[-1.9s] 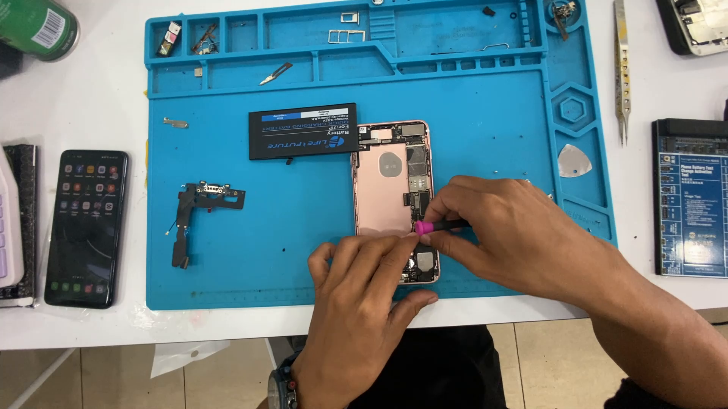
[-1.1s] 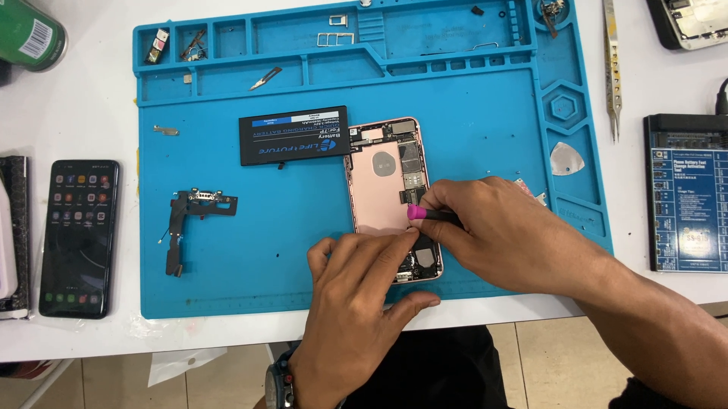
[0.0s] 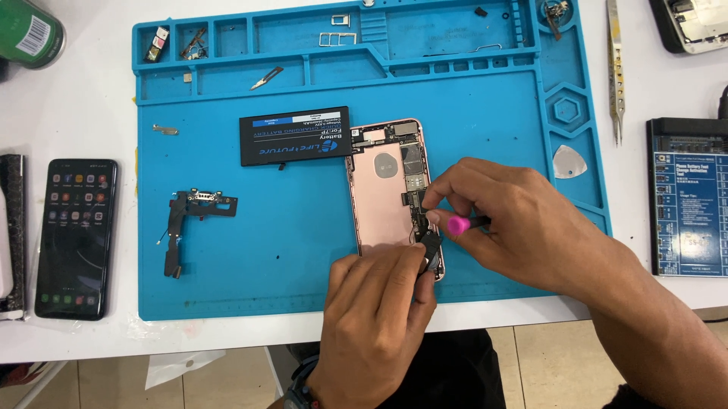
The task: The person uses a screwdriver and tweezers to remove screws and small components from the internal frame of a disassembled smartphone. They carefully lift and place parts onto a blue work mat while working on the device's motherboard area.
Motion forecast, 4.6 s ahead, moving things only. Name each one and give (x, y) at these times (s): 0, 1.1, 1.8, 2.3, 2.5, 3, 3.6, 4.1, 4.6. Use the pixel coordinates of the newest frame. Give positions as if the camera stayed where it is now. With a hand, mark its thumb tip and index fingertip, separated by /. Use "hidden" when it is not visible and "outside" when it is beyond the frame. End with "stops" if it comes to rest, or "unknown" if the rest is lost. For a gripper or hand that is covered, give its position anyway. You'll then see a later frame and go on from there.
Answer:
black screwdriver with pink cap: (469, 223) (530, 283) (488, 296) (471, 336) (469, 332) (482, 306) (474, 298) (579, 264) (554, 206)
left hand: (427, 265)/(421, 251) (430, 285)/(413, 252) (407, 292)/(400, 259) (403, 224)/(394, 242) (403, 225)/(406, 236) (424, 228)/(406, 244) (427, 231)/(421, 235) (409, 235)/(429, 240) (402, 248)/(436, 246)
right hand: (438, 220)/(430, 209) (489, 268)/(473, 252) (443, 293)/(444, 267) (441, 314)/(450, 314) (442, 311)/(449, 313) (460, 298)/(468, 286) (433, 292)/(439, 294) (527, 274)/(530, 250) (605, 182)/(634, 163)

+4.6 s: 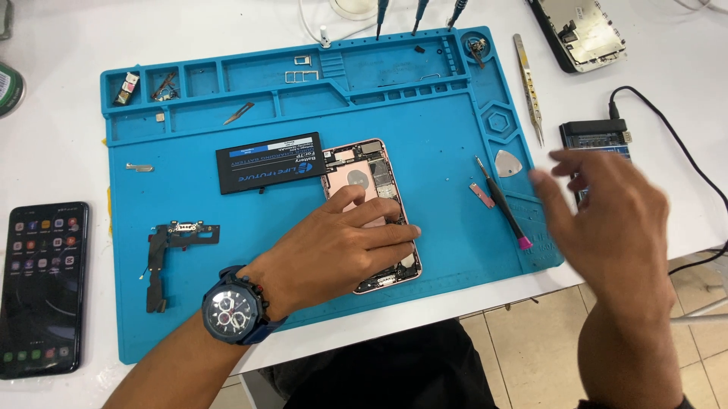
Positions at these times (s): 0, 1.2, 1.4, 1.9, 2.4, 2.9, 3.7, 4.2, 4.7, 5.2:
metal tweezers with yellow markings: (529, 86) (603, 240) (491, 315) (439, 321) (426, 320) (438, 314) (463, 322) (479, 323) stops
small black speaker module: (405, 259) (405, 259) (405, 259) (405, 259) (405, 259) (405, 259) (401, 259) (398, 262) (383, 245) (328, 233)
left hand: (381, 254)/(411, 248) (384, 233)/(391, 241) (385, 228)/(389, 241) (386, 226)/(387, 243) (381, 230)/(387, 241) (373, 238)/(387, 242) (408, 302)/(386, 235) (397, 282)/(399, 253) (378, 243)/(385, 249) (322, 233)/(345, 214)
right hand: (534, 177)/(552, 160) (614, 270)/(603, 257) (485, 317)/(515, 323) (423, 308)/(430, 299) (405, 294)/(408, 292) (418, 295)/(422, 294) (437, 307)/(444, 302) (449, 305)/(454, 300) (449, 303)/(456, 295) (447, 303)/(454, 294)

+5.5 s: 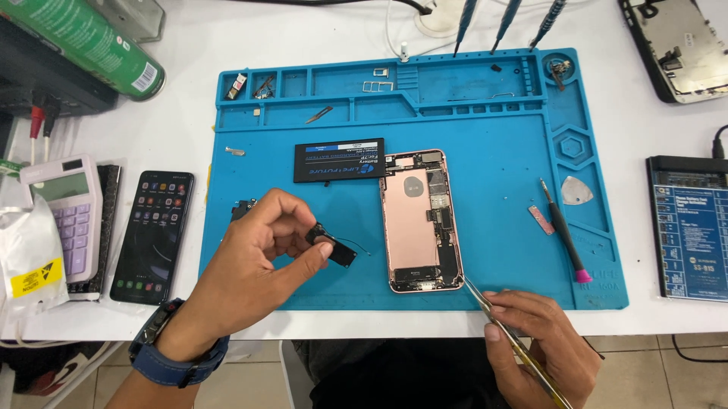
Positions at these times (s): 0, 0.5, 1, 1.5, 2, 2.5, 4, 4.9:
black screwdriver with pink cap: (563, 229) (563, 229) (563, 229) (591, 240) (593, 233) (589, 243) stops
metal tweezers with yellow markings: (519, 345) (525, 366) (648, 330) (646, 302) (643, 298) (642, 331) (490, 296) (523, 300)
small black speaker module: (332, 245) (465, 158) (486, 167) (515, 192) stops
left hand: (328, 249)/(312, 233) (466, 168)/(468, 138) (498, 184)/(477, 181) (500, 202)/(508, 205) (518, 204)/(527, 198) (381, 306)/(369, 271) (436, 257)/(424, 252) (437, 287)/(414, 262)
right hand: (486, 318)/(494, 313) (485, 326)/(491, 317) (615, 290)/(611, 268) (594, 256)/(614, 262) (593, 256)/(612, 261) (601, 267)/(626, 275) (453, 278)/(451, 256) (494, 300)/(459, 264)

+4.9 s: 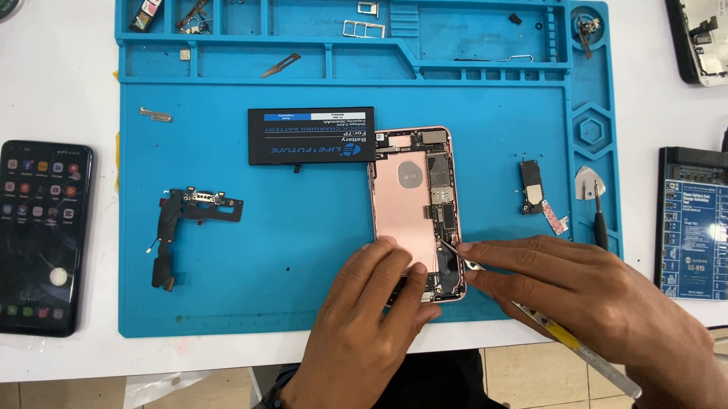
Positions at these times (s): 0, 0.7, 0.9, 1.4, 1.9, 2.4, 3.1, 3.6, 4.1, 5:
metal tweezers with yellow markings: (546, 324) (518, 350) (493, 353) (498, 365) (489, 384) (613, 332) outside outside outside hidden
opened rose-gold smartphone frame: (416, 215) (412, 243) (414, 242) (413, 241) (414, 241) (408, 242) (415, 233) (415, 235) (414, 230) (418, 226)
left hand: (444, 305)/(417, 276) (442, 370)/(383, 314) (442, 345)/(382, 313) (437, 351)/(388, 303) (434, 351)/(407, 294) (408, 340)/(394, 319) (435, 332)/(417, 310) (436, 333)/(417, 309) (424, 328)/(419, 307) (421, 333)/(402, 306)
right hand: (505, 315)/(471, 276) (481, 337)/(456, 307) (470, 343)/(451, 314) (455, 359)/(453, 338) (445, 364)/(434, 351) (557, 328)/(562, 291) outside outside (669, 77)/(687, 76) unknown

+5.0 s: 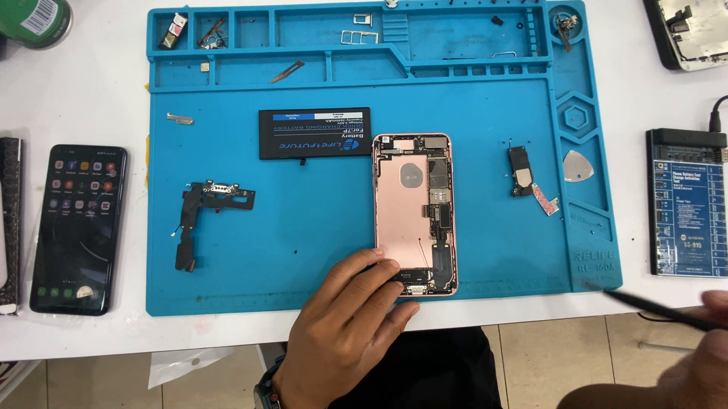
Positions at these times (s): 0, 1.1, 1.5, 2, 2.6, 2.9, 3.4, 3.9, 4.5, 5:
black screwdriver with pink cap: hidden (497, 307) (481, 300) (468, 303) (451, 304) (454, 297) (458, 300) (454, 302) (459, 295) (457, 293)
left hand: (419, 309)/(400, 284) (414, 292)/(407, 271) (414, 293)/(406, 273) (413, 293)/(404, 274) (410, 294)/(400, 279) (411, 298)/(401, 280) stops

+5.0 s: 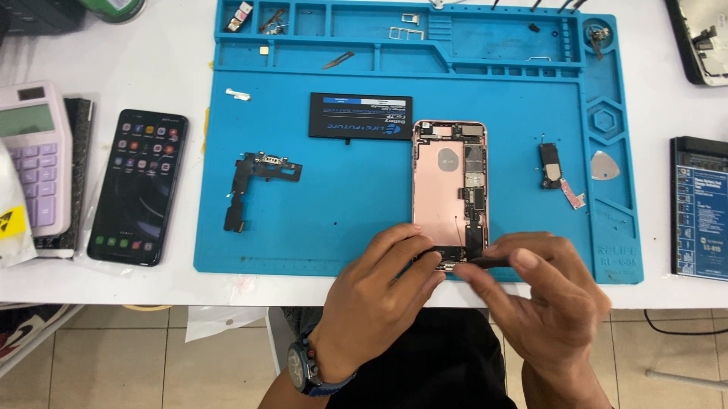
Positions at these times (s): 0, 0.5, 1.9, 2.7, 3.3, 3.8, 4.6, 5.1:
black screwdriver with pink cap: (491, 261) (491, 260) (531, 267) (684, 265) stops
opened rose-gold smartphone frame: (450, 195) (450, 198) (452, 198) (465, 194) (450, 198) stops
left hand: (445, 273)/(436, 257) (443, 276)/(435, 261) (457, 281)/(450, 260) (520, 251)/(496, 258) (535, 197)/(533, 206) (545, 210)/(537, 227) (538, 188)/(532, 196) (519, 175)/(526, 180)
right hand: (459, 273)/(523, 256) (475, 272)/(516, 253) (499, 275)/(587, 271) (649, 251)/outside (663, 250)/outside stops

